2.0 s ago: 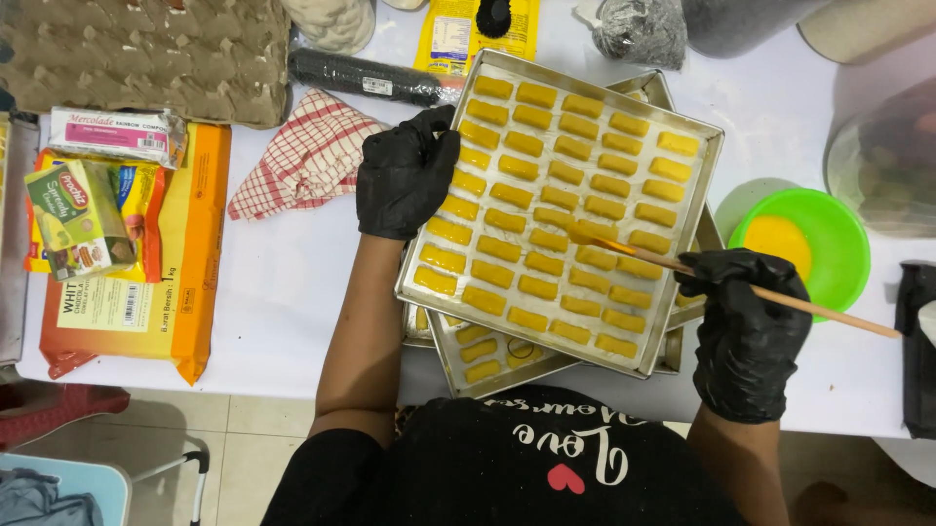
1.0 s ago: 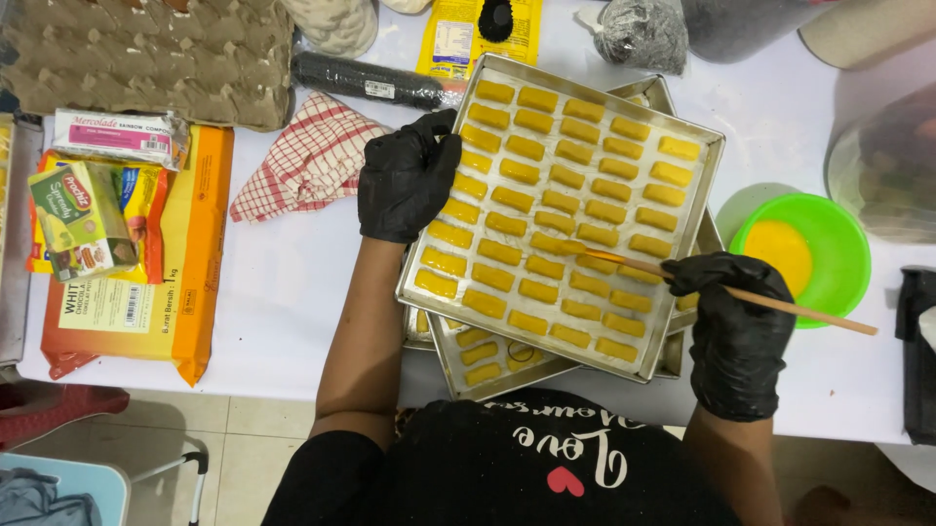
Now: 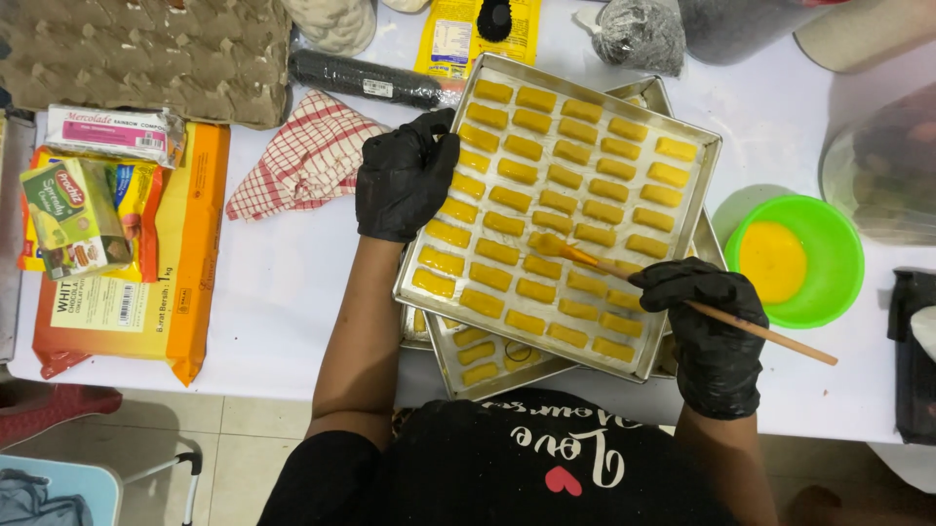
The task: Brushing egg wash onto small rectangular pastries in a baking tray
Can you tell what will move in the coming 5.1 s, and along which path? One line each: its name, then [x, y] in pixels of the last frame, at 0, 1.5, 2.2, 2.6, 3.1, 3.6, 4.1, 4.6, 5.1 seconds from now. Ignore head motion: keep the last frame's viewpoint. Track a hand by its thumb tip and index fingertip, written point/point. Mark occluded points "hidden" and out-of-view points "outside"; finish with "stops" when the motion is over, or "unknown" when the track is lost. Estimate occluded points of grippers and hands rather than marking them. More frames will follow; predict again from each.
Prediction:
wooden-handled pastry brush: [683, 301] [666, 296] [743, 305] [794, 283] [737, 274] [771, 275] [769, 276] [677, 259] [685, 265]
right hand: [664, 308]/[648, 301] [648, 291]/[655, 281] [719, 297]/[704, 303] [821, 266]/[861, 282] [723, 271]/[728, 269] [771, 275]/[779, 269] [756, 272]/[776, 272] [654, 255]/[668, 245] [669, 264]/[666, 254]

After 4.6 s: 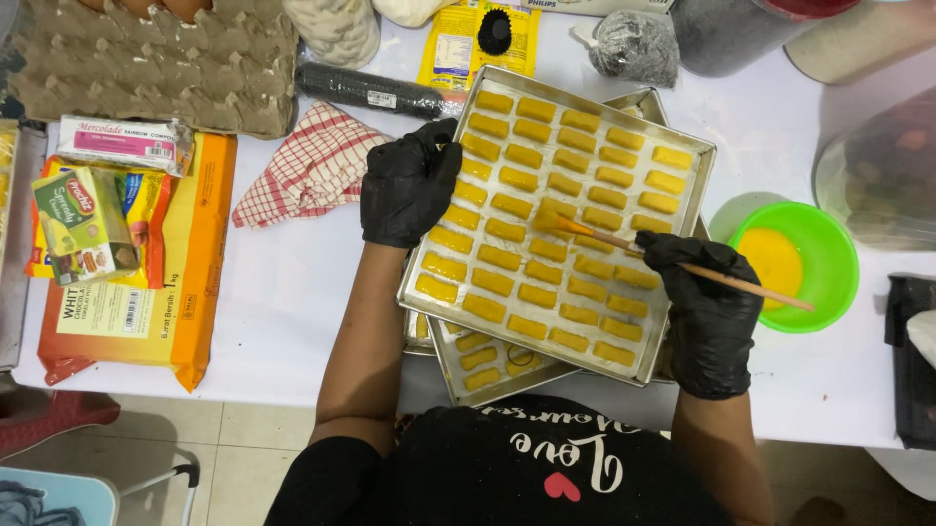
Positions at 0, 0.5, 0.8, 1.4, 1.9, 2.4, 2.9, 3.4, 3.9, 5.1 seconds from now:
wooden-handled pastry brush: [674, 263] [682, 269] [734, 279] [675, 248] [725, 266] [735, 270] [895, 296] [892, 301] [887, 307] [687, 225]
right hand: [652, 260]/[665, 249] [667, 268]/[664, 258] [707, 273]/[717, 270] [669, 245]/[670, 233] [721, 249]/[715, 256] [733, 251]/[727, 259] [865, 272]/[877, 266] unknown

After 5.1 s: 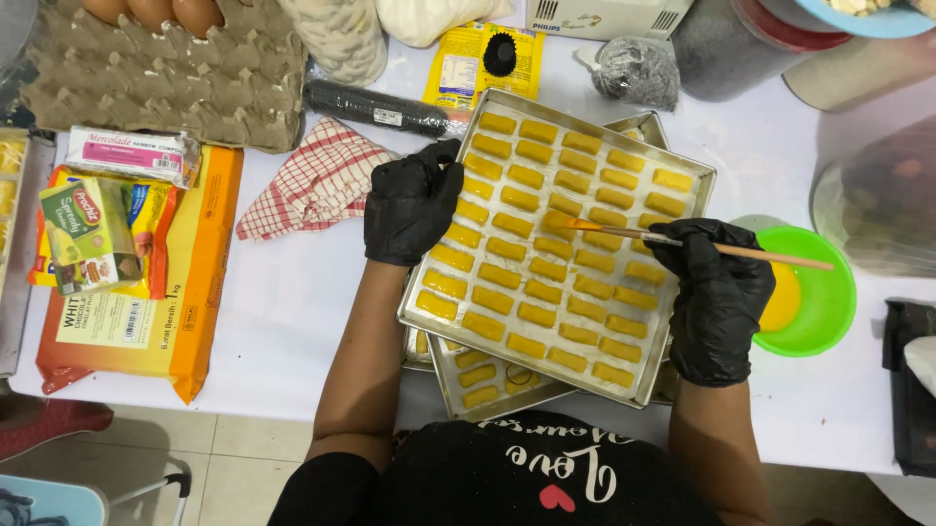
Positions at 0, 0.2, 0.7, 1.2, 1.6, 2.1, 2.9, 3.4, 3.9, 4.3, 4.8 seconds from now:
wooden-handled pastry brush: [687, 244] [685, 245] [692, 247] [730, 261] [679, 252] [695, 260] [723, 270] [733, 260] [703, 247] [679, 241] [718, 244]
right hand: [690, 235]/[685, 231] [689, 239]/[687, 234] [697, 244]/[697, 237] [725, 255]/[739, 252] [665, 254]/[681, 246] [675, 258]/[689, 252] [700, 264]/[717, 269] [709, 255]/[735, 258] [685, 236]/[709, 231] [664, 238]/[673, 238] [719, 241]/[721, 229]

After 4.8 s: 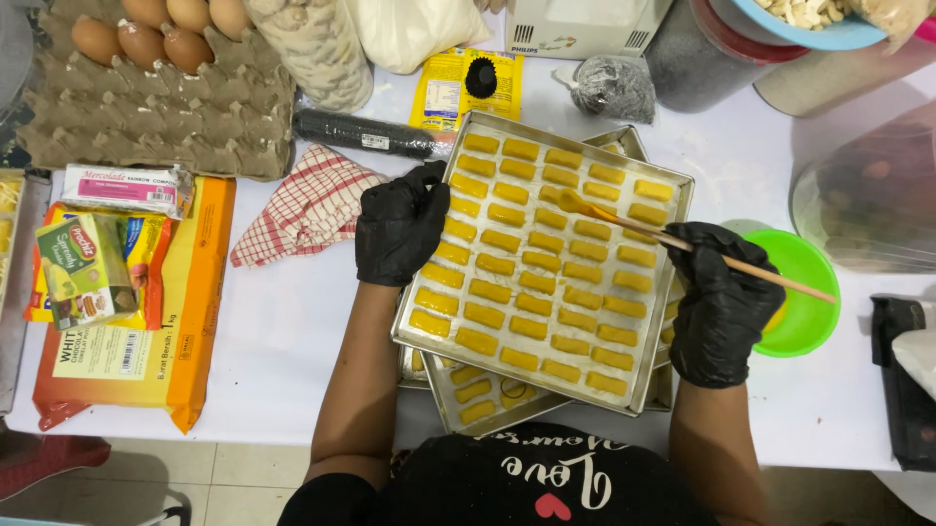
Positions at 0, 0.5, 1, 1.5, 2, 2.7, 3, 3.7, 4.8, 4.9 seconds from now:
wooden-handled pastry brush: [698, 251] [684, 253] [684, 255] [669, 233] [705, 243] [696, 241] [689, 246] [667, 222] [683, 214] [677, 210]
right hand: [698, 249]/[700, 237] [678, 239]/[701, 238] [674, 241]/[698, 239] [644, 220]/[674, 208] [649, 225]/[688, 208] [672, 235]/[687, 231] [672, 242]/[677, 233] [670, 219]/[673, 205] [699, 218]/[707, 200] [670, 204]/[679, 188]

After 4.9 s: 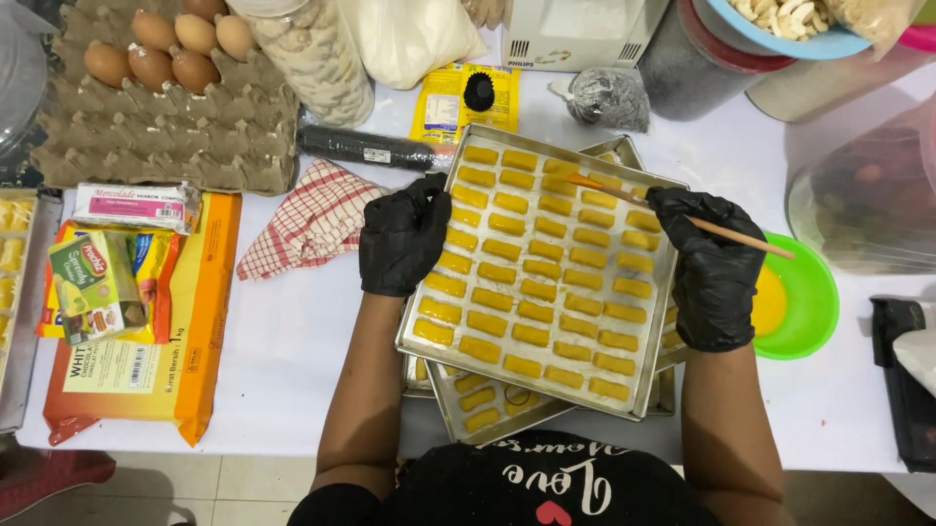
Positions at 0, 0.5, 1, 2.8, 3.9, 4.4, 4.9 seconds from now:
wooden-handled pastry brush: [673, 215] [699, 223] [693, 227] hidden [679, 185] [678, 185] [702, 200]

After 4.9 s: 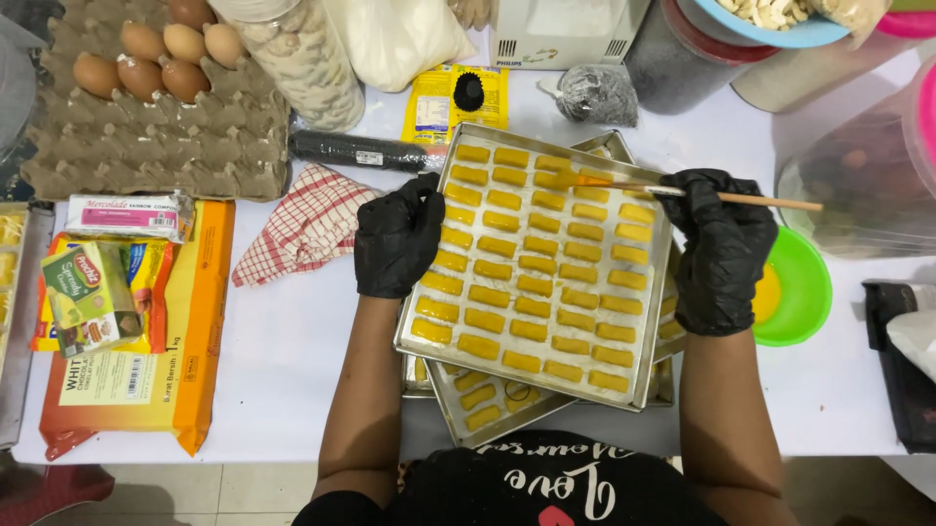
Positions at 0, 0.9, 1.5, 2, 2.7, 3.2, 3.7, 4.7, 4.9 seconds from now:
wooden-handled pastry brush: [689, 193] [656, 179] [665, 186] [663, 185] [688, 196] [744, 200] [876, 298] [876, 303] [869, 297]
right hand: [694, 182]/[697, 186] [639, 172]/[663, 159] [650, 180]/[678, 167] [647, 183]/[665, 174] [660, 193]/[701, 174] [729, 198]/[761, 199] [891, 286]/[869, 283] [897, 307]/[876, 291] [880, 308]/[874, 288]

